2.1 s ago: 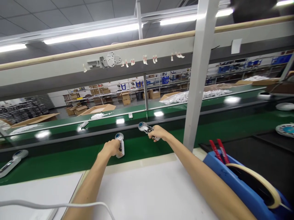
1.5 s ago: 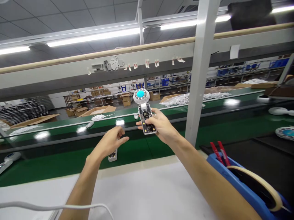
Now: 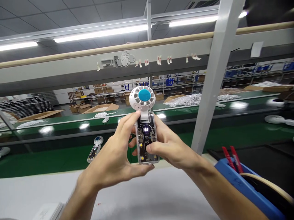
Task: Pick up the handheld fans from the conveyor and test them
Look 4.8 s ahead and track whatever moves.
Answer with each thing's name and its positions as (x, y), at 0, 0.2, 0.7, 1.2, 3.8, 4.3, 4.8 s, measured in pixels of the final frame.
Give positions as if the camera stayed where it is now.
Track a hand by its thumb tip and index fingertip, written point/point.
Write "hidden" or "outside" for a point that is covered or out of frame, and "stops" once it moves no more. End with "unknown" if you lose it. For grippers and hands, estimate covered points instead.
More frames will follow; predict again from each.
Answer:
white handheld fan with teal center: (145, 125) (145, 125) (145, 125) (145, 125) (133, 149) (115, 150) (115, 150)
right hand: (144, 148)/(138, 114) (144, 145)/(137, 115) (143, 141)/(138, 115) (143, 140)/(138, 114) (144, 145)/(147, 143) (152, 140)/(151, 141) (151, 141)/(150, 142)

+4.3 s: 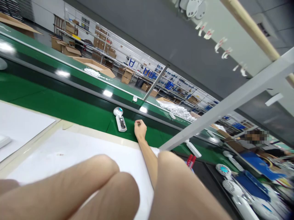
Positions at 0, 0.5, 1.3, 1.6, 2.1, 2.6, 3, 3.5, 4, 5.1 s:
white handheld fan with teal center: (192, 148) (192, 148) (192, 148) (192, 148) (192, 148) (192, 148) (192, 148) (192, 148) (164, 129) (222, 93)
right hand: (136, 122)/(134, 123) (134, 123)/(133, 123) (134, 123)/(132, 122) (136, 122)/(134, 121) (136, 122)/(134, 121) (136, 122)/(134, 121) (136, 122)/(134, 122) (135, 122)/(134, 122) (146, 127)/(149, 122) (176, 105)/(183, 90)

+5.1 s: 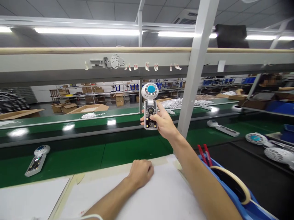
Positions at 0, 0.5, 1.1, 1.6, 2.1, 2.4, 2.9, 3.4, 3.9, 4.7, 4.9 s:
white handheld fan with teal center: (150, 107) (153, 105) (151, 108) (152, 107) (155, 106) (159, 103) (153, 110) (147, 119) (140, 128) (138, 139) (132, 143)
left hand: (150, 167)/(149, 173) (150, 167)/(149, 172) (150, 167)/(149, 172) (150, 166)/(149, 172) (150, 167)/(148, 173) (150, 167)/(148, 173) (151, 168)/(149, 173) (150, 168)/(149, 173) (150, 167)/(149, 173) (149, 163)/(147, 152) (149, 163)/(147, 153)
right hand: (150, 116)/(150, 101) (149, 116)/(153, 96) (149, 119)/(151, 97) (151, 121)/(151, 97) (153, 118)/(154, 95) (155, 114)/(158, 97) unknown

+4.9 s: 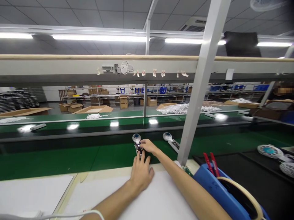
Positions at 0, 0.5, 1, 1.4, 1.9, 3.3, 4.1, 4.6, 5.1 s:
white handheld fan with teal center: (138, 145) (56, 153) stops
white handheld fan with teal center: (172, 142) (165, 141) (159, 144) (148, 125) (147, 117) (149, 117) (160, 133) (152, 135) (148, 136)
left hand: (152, 168)/(150, 157) (153, 168)/(148, 156) (151, 168)/(154, 160) (151, 169)/(156, 168) stops
right hand: (141, 146)/(139, 143) (159, 141)/(162, 135) (159, 150)/(159, 145) (148, 128)/(147, 127) (145, 128)/(148, 109) (146, 129)/(148, 108) (155, 119)/(147, 118) unknown

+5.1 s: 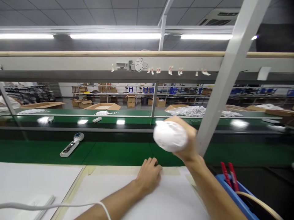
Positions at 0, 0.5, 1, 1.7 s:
white handheld fan with teal center: (158, 137) (155, 137) (150, 147) (137, 148)
left hand: (157, 172)/(161, 170) (154, 170)/(161, 160) (157, 170)/(156, 157) (157, 170)/(159, 162)

